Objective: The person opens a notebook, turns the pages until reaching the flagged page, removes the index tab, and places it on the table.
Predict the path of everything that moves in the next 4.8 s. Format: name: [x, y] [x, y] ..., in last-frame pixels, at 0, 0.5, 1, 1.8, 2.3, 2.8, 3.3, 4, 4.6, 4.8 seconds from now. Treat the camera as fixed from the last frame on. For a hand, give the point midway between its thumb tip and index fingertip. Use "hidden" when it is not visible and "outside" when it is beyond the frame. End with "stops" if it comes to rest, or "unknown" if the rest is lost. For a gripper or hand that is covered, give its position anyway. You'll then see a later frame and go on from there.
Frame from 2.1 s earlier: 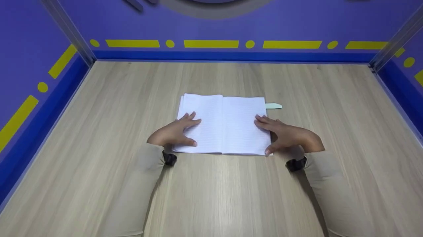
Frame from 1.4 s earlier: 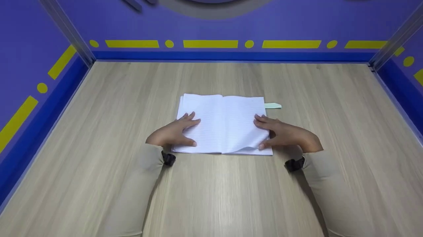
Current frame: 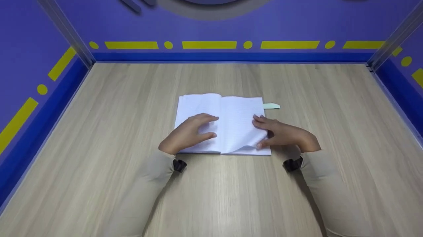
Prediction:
white lined notebook page: [244, 124] hidden hidden [243, 121] [243, 117] [241, 108] [228, 111] [219, 114] [211, 114] [207, 116]
left hand: [219, 129] [240, 141] [251, 146] [252, 145] [247, 136] [236, 122] [220, 114] [207, 113] [208, 112] [209, 116]

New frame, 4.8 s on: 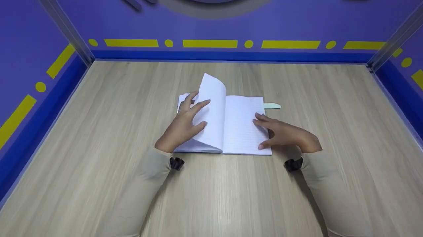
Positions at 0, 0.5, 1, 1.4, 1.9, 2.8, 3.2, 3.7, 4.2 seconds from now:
white lined notebook page: [208, 115] [200, 123] stops
left hand: [210, 115] [207, 133] [196, 134] [196, 135] [196, 135] [197, 134] [202, 125] [222, 127] [246, 139]

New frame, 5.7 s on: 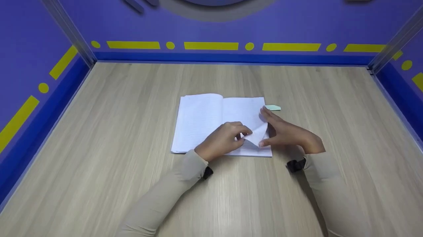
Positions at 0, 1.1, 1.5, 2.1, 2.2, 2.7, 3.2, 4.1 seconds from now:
white lined notebook page: [245, 121] [237, 109] [228, 113] [220, 115] [220, 115] [214, 115] [203, 121] [200, 126]
left hand: [250, 139] [231, 118] [221, 115] [211, 114] [211, 114] [208, 113] [208, 124] [203, 139]
right hand: [262, 129] [263, 127] [261, 130] [261, 137] stops

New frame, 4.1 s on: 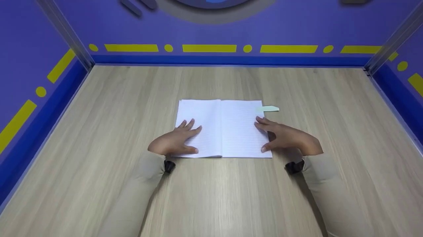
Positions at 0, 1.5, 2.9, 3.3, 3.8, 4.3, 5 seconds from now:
right hand: [261, 138] [268, 111] [265, 110] [266, 110] [268, 109] [272, 108] [278, 109]

